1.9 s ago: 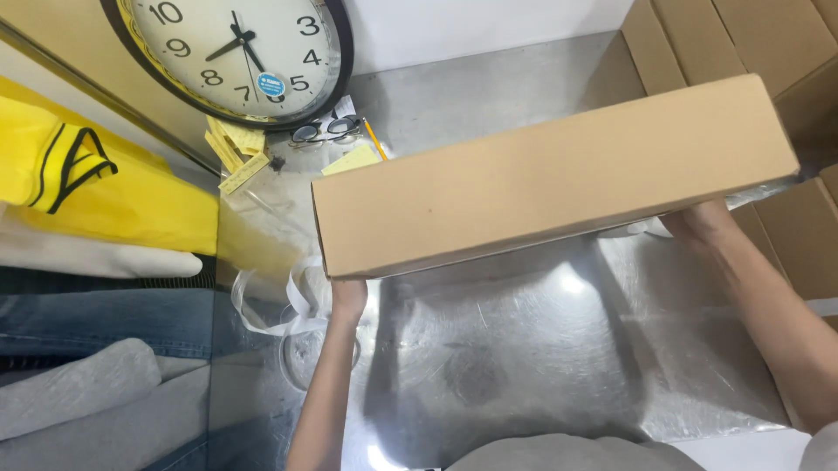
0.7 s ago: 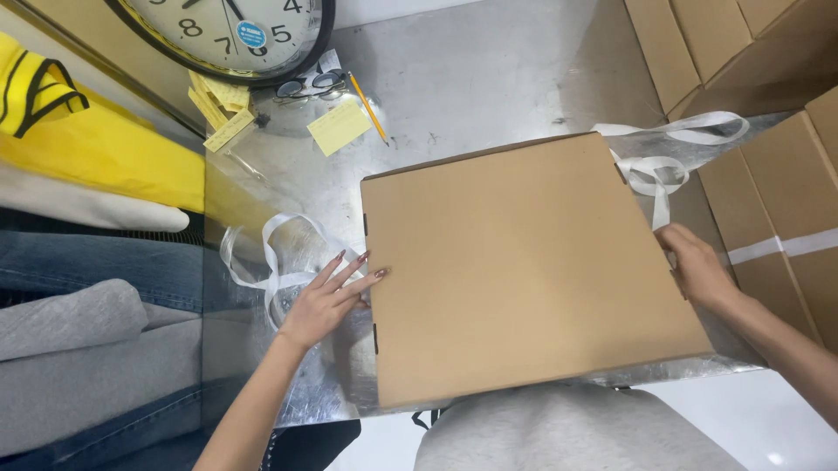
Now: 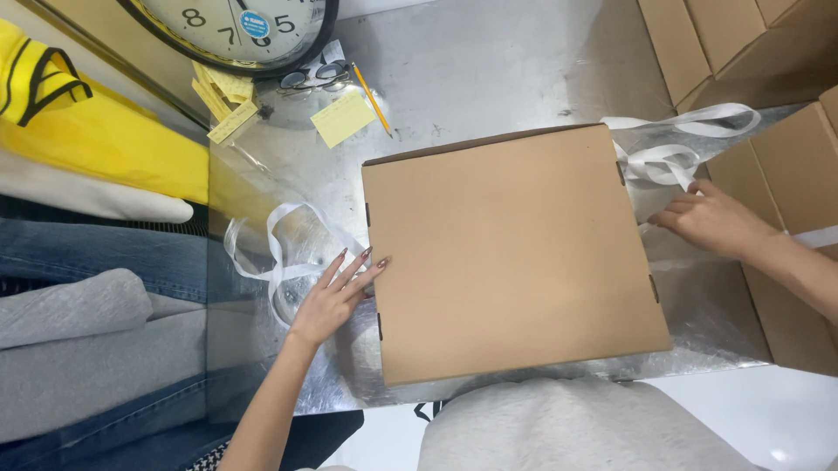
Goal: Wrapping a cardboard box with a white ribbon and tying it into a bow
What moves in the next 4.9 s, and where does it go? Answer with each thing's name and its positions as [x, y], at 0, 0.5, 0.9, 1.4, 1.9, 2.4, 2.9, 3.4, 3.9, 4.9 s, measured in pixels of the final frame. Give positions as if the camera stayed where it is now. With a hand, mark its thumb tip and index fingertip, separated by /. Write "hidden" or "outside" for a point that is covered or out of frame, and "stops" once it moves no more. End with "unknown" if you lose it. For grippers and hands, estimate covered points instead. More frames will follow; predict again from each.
long white ribbon: [281, 271] [280, 268] [297, 263] [306, 260] [317, 249] [332, 235] [436, 210] [480, 213] [480, 204] [494, 178]
left hand: [361, 285]/[368, 283] [357, 281]/[356, 276] [318, 283]/[296, 266] [342, 261]/[341, 262] [325, 242]/[339, 251] [352, 234]/[362, 219] [462, 224]/[464, 226] [491, 239]/[495, 230] [488, 234]/[496, 231] [473, 210]/[464, 191]
right hand: [674, 223]/[654, 219] [680, 208]/[678, 207] [693, 236]/[687, 202] [660, 213]/[655, 234] [667, 201]/[660, 216] [672, 182]/[666, 181] [574, 187]/[569, 181] [500, 190]/[498, 203] [506, 186]/[502, 196] [524, 152]/[513, 159]

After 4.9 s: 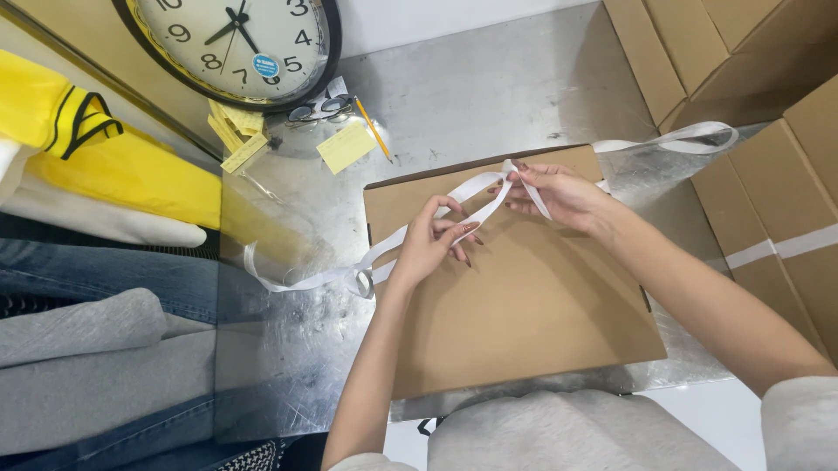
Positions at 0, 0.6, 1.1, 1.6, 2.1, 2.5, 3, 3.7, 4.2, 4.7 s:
long white ribbon: [487, 196] [450, 200] [482, 221] [452, 230] [446, 237] [472, 234] [482, 236] [484, 232] [485, 236] [484, 245]
left hand: [468, 227]/[460, 209] [478, 240]/[487, 227] [482, 225]/[474, 218] [481, 219]/[460, 209] [467, 221]/[462, 213] [474, 226]/[469, 229] [472, 231]/[467, 231] [476, 227]/[472, 229] [475, 232]/[477, 233] [464, 243]/[463, 262]
right hand: [514, 171]/[504, 178] [460, 191]/[453, 194] [361, 225]/[364, 230] [222, 329]/[223, 324] [398, 197]/[390, 191] [480, 214]/[474, 181] [559, 141]/[555, 149] [595, 139]/[579, 131] [500, 216]/[507, 227] [519, 233]/[534, 231]

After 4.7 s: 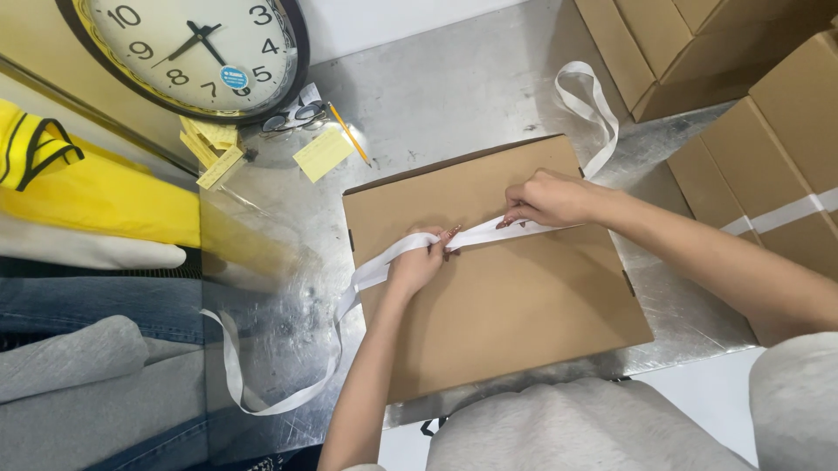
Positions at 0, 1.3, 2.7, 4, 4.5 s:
flat brown cardboard box: [491, 267] [482, 264] [490, 219] [501, 229] [501, 230]
long white ribbon: [471, 235] [476, 247] [475, 203] [484, 220] [484, 221]
left hand: [451, 235]/[451, 254] [426, 188]/[417, 195] [392, 219]/[395, 224] [390, 228]/[393, 229] [396, 212]/[395, 206]
right hand: [505, 221]/[520, 218] [554, 310]/[558, 324] [569, 184]/[571, 201] [599, 206]/[603, 215] [601, 210]/[602, 220]

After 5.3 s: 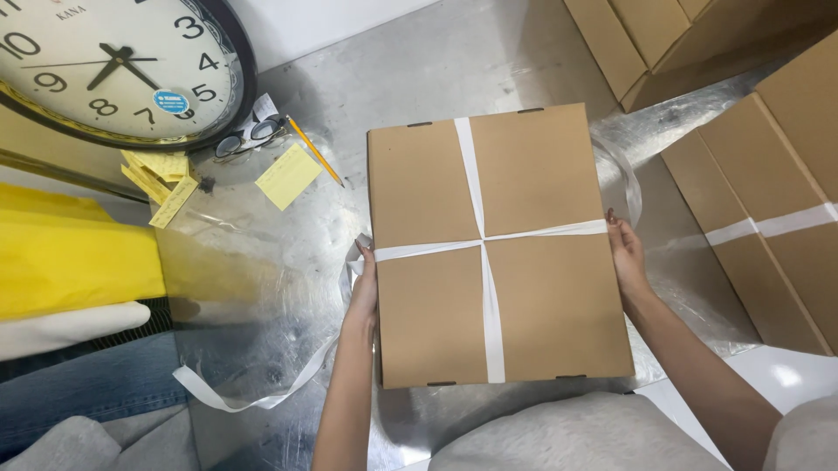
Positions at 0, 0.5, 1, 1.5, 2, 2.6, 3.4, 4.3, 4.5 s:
flat brown cardboard box: [494, 245] [500, 235] [496, 219] [479, 169] [471, 57] [476, 58] [525, 285] [500, 290] [504, 293]
long white ribbon: [483, 241] [479, 222] [480, 225] [473, 208] [461, 156] [465, 161] [499, 277] [487, 284] [486, 285]
left hand: [369, 234]/[394, 258] [366, 224]/[369, 234] [357, 238]/[350, 223] [308, 209]/[343, 207] [292, 139]/[320, 140] [313, 133]/[327, 134] [360, 270]/[366, 265] [370, 310]/[382, 305] [356, 315]/[374, 314]
right hand: [610, 218]/[603, 231] [619, 195]/[604, 200] [625, 177]/[610, 181] [638, 120]/[619, 114] [611, 54]/[601, 43] [609, 56]/[599, 49] [602, 208]/[608, 208] [604, 242]/[599, 240] [605, 245]/[610, 244]

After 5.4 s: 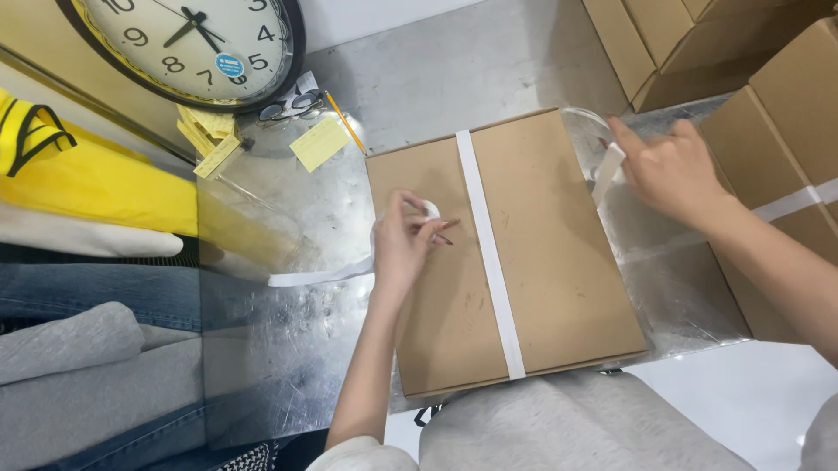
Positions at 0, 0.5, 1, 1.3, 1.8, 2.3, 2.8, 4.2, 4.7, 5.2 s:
long white ribbon: [488, 249] [484, 232] [483, 215] [485, 216] [485, 221] [486, 219] [488, 220] [483, 205] [477, 204] [476, 204]
left hand: [439, 220]/[421, 212] [484, 231]/[482, 222] [477, 233]/[471, 228] [470, 236]/[465, 236] [473, 217]/[477, 219] [471, 218]/[479, 222] [469, 220]/[484, 217] [470, 210]/[480, 202] [463, 206]/[472, 203] [466, 203]/[472, 205]
right hand: [643, 153]/[614, 120] [459, 184]/[448, 185] [333, 224]/[334, 231] [345, 232]/[310, 215] [435, 216]/[423, 212] [510, 152]/[490, 138] [642, 82]/[637, 67] [589, 188]/[589, 170] [566, 189]/[571, 140] [466, 136]/[442, 132]

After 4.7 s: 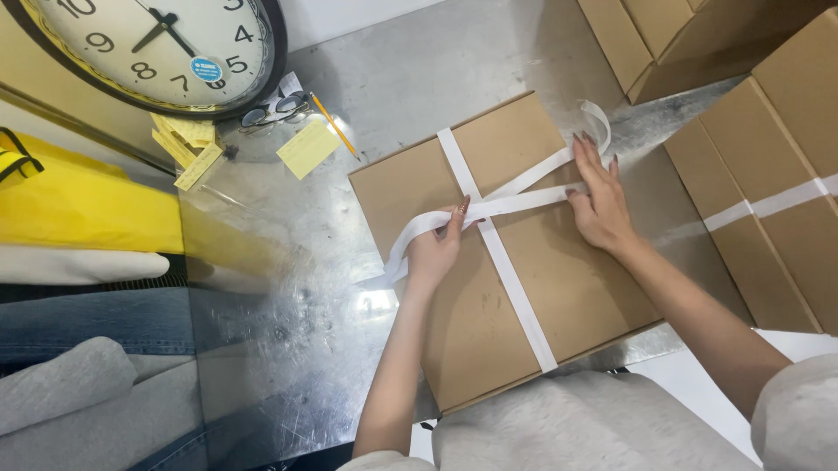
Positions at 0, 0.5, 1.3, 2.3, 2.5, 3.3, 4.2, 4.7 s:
flat brown cardboard box: [503, 249] [499, 247] [501, 246] [501, 246] [501, 246] [492, 247] [492, 227] [487, 220]
left hand: [467, 214]/[475, 210] [469, 210]/[475, 211] [468, 210]/[474, 208] [443, 214]/[451, 221] [426, 212]/[430, 212] [412, 154]/[400, 163] [397, 183]/[368, 162] [389, 238]/[345, 232]
right hand: [571, 190]/[574, 140] [462, 138]/[437, 133] [459, 142]/[433, 132] [510, 199]/[530, 195] [533, 216]/[542, 216] [558, 289]/[568, 309] [588, 247]/[584, 273] [592, 172]/[595, 198]

